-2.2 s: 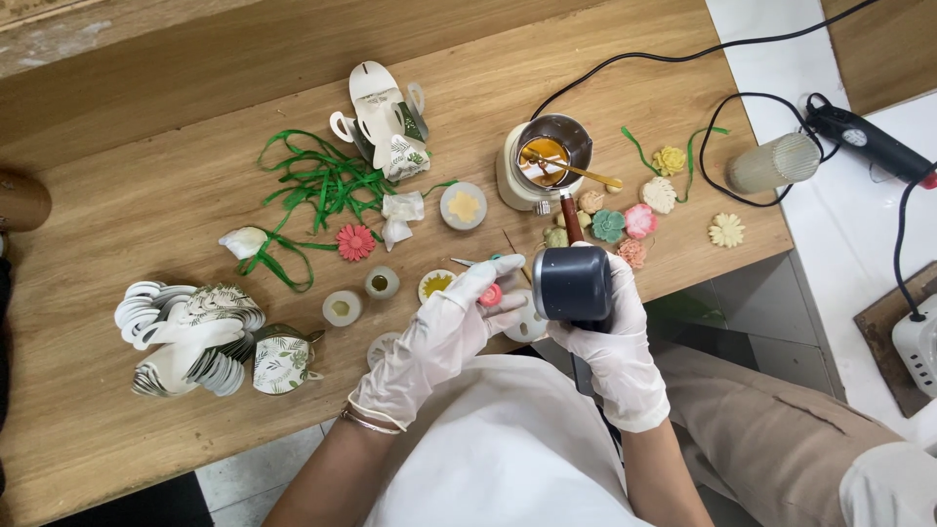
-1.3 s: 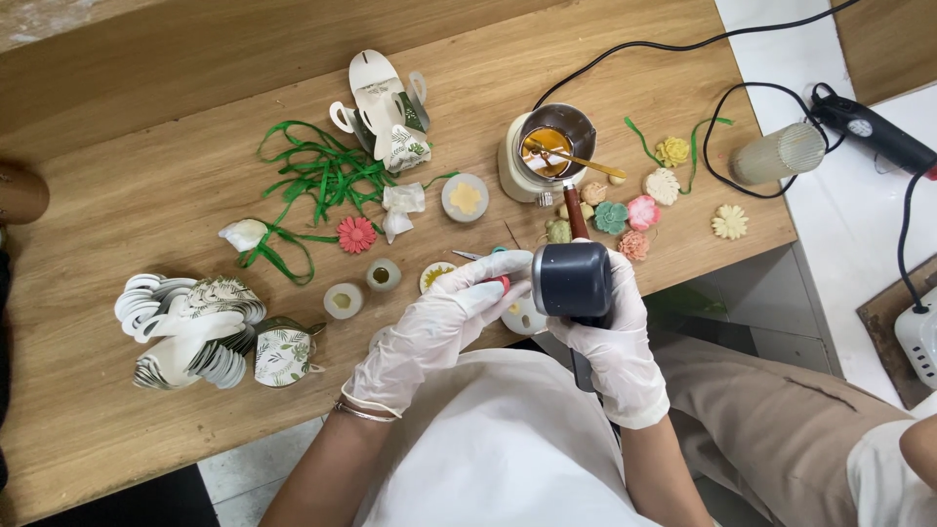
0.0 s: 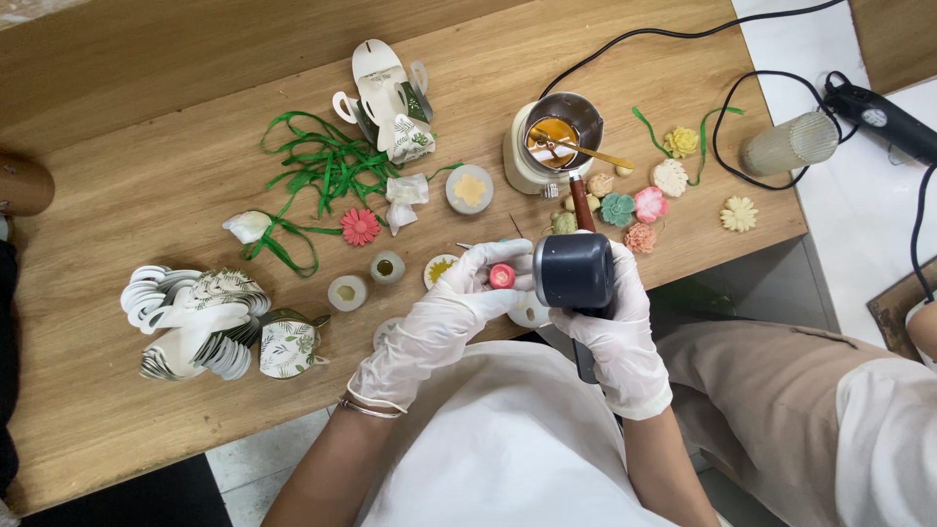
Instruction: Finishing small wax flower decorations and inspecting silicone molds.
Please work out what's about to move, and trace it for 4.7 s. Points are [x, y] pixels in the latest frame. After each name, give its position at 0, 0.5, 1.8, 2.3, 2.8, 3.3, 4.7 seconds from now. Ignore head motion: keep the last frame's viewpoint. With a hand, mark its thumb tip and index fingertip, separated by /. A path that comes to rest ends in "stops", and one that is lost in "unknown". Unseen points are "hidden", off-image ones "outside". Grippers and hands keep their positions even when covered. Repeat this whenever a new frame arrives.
small pink wax candle: [501, 275] [503, 271] [524, 297] [512, 275] [502, 274] [500, 284] [511, 281]
dark blue handheld fan: [575, 280] [571, 278] [576, 284] [577, 283] [566, 289] [563, 294] [545, 326]
left hand: [517, 292]/[523, 249] [519, 282]/[516, 248] [505, 284]/[535, 275] [490, 266]/[514, 256] [482, 271]/[503, 253] [479, 274]/[499, 262] [511, 298]/[511, 258]
right hand: [549, 316]/[580, 247] [548, 311]/[576, 245] [576, 299]/[558, 272] [552, 309]/[555, 259] [535, 313]/[558, 255] [530, 319]/[556, 265] [541, 330]/[523, 307]

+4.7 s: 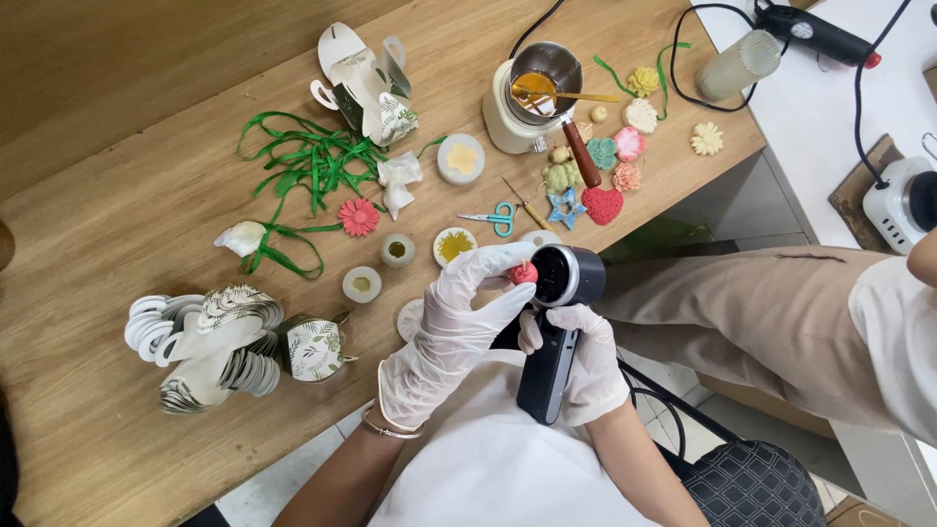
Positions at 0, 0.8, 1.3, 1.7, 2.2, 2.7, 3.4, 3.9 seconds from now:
small pink wax candle: [523, 274] [531, 268] [598, 196] [632, 157] [652, 158] [637, 171] [605, 199] [604, 162]
dark blue handheld fan: [558, 310] [565, 297] [632, 229] [671, 176] [700, 160] [695, 163] [683, 191] [687, 183]
left hand: [525, 290]/[519, 251] [536, 285]/[527, 245] [607, 221]/[581, 183] [635, 167]/[593, 135] [651, 163]/[636, 147] [634, 169]/[628, 155] [596, 186]/[604, 188] [600, 143]/[600, 142]
right hand: [556, 315]/[533, 297] [569, 301]/[538, 288] [638, 230]/[606, 229] [677, 181]/[644, 184] [703, 167]/[671, 167] [680, 192]/[666, 152] [658, 224]/[663, 172] [661, 215]/[677, 150]

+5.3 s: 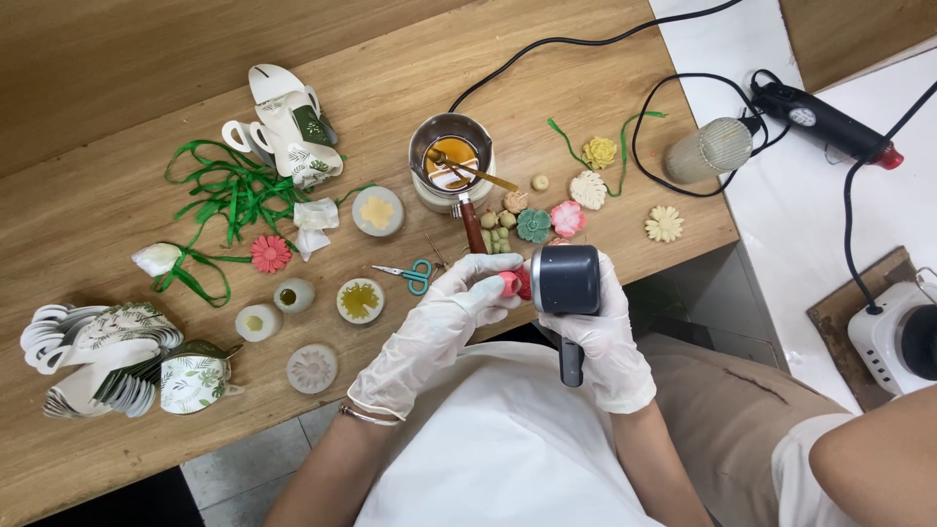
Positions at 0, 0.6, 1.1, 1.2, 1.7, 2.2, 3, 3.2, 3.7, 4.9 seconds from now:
left hand: [500, 277]/[516, 265] [498, 276]/[510, 262] [502, 277]/[514, 263] [497, 273]/[510, 261] [480, 262]/[498, 255] [478, 266]/[495, 255] [476, 262]/[497, 252] [486, 272]/[494, 257] [506, 275]/[507, 254] [526, 295]/[512, 255]
right hand: [537, 317]/[560, 259] [543, 317]/[565, 258] [541, 316]/[560, 260] [545, 315]/[565, 255] [534, 329]/[582, 240] [549, 330]/[631, 242] [543, 334]/[620, 243] stops

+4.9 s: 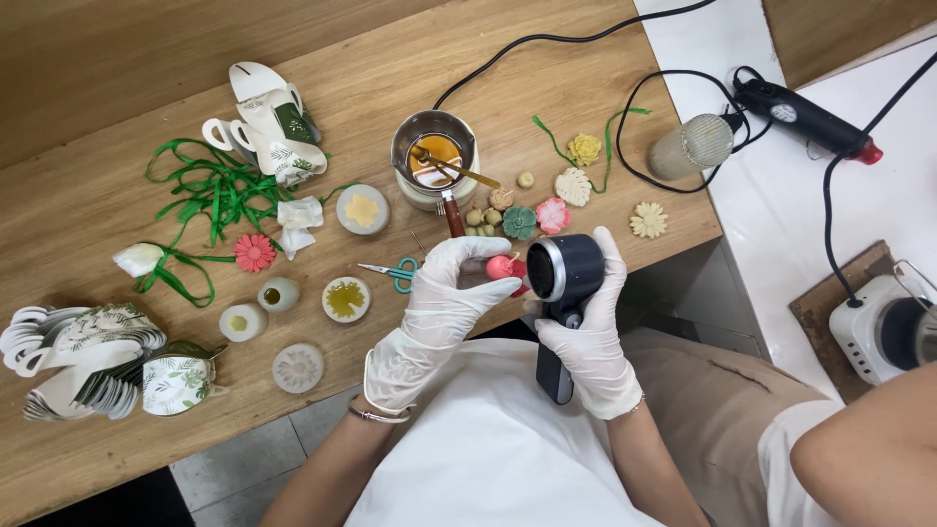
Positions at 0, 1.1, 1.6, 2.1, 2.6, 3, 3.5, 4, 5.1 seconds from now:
small pink wax candle: [499, 268] [501, 268] [498, 263] [548, 199] [549, 114] [531, 108] [529, 87] [458, 97] hidden
dark blue handheld fan: [561, 291] [542, 299] [544, 293] [595, 218] [611, 158] [624, 159] [618, 146] [525, 200] [525, 200]
left hand: [515, 288]/[501, 249] [523, 289]/[505, 249] [520, 284]/[503, 244] [557, 225]/[551, 195] [557, 132]/[541, 109] [538, 124]/[524, 104] [608, 232]/[604, 193] [338, 314]/[324, 291] [270, 326]/[248, 306]
right hand: [539, 324]/[602, 233] [540, 336]/[578, 233] [542, 323]/[571, 235] [573, 229]/[608, 215] [576, 187]/[620, 172] [592, 189]/[641, 176] [598, 187]/[659, 169] [455, 112]/[475, 100] outside

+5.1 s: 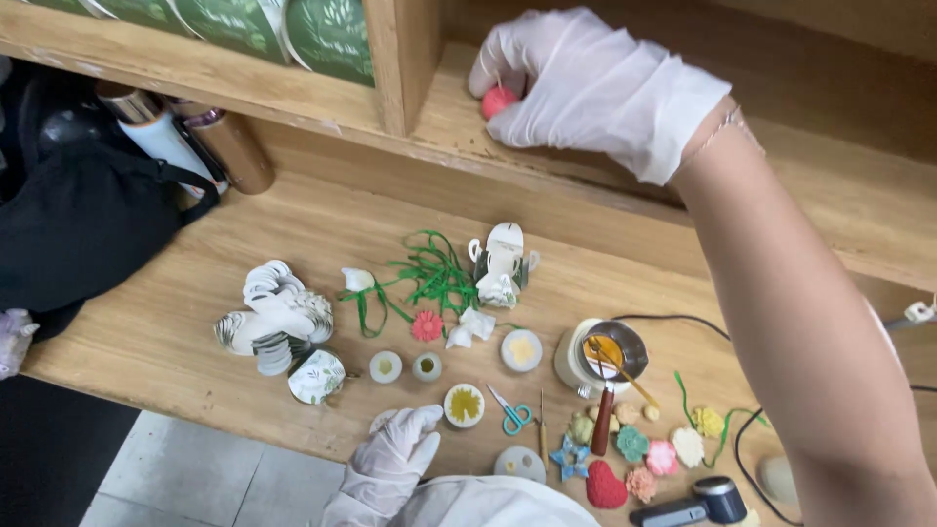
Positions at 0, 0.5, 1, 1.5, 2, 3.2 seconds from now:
gold stirring spoon: [625, 376] [625, 376] [625, 376] [618, 426] [602, 414] [627, 423]
left hand: [433, 445]/[435, 417] [435, 491]/[436, 470] [490, 514]/[499, 493] outside/[556, 461] outside/[560, 479] [569, 505]/[570, 513]

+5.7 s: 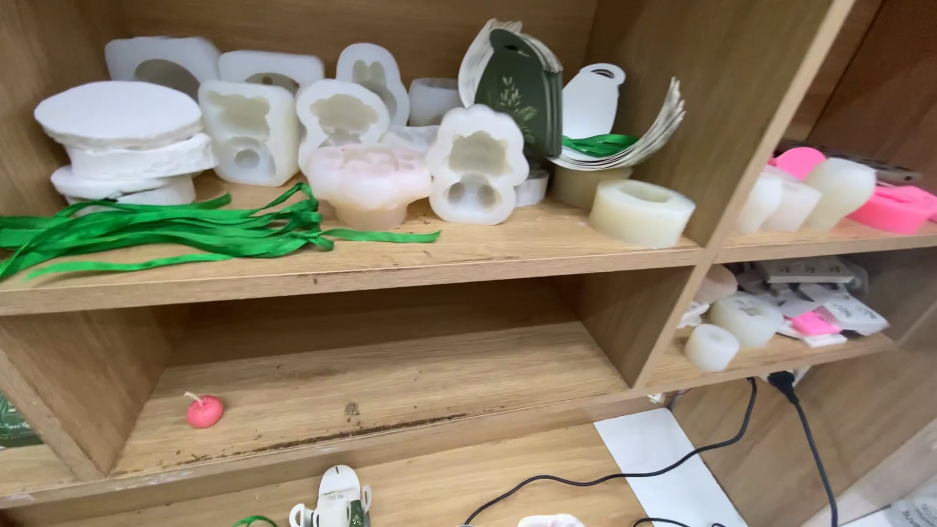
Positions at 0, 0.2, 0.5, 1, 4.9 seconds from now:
round cream silicone mold: [641, 212] [641, 212] [641, 212] [682, 199] [661, 497]

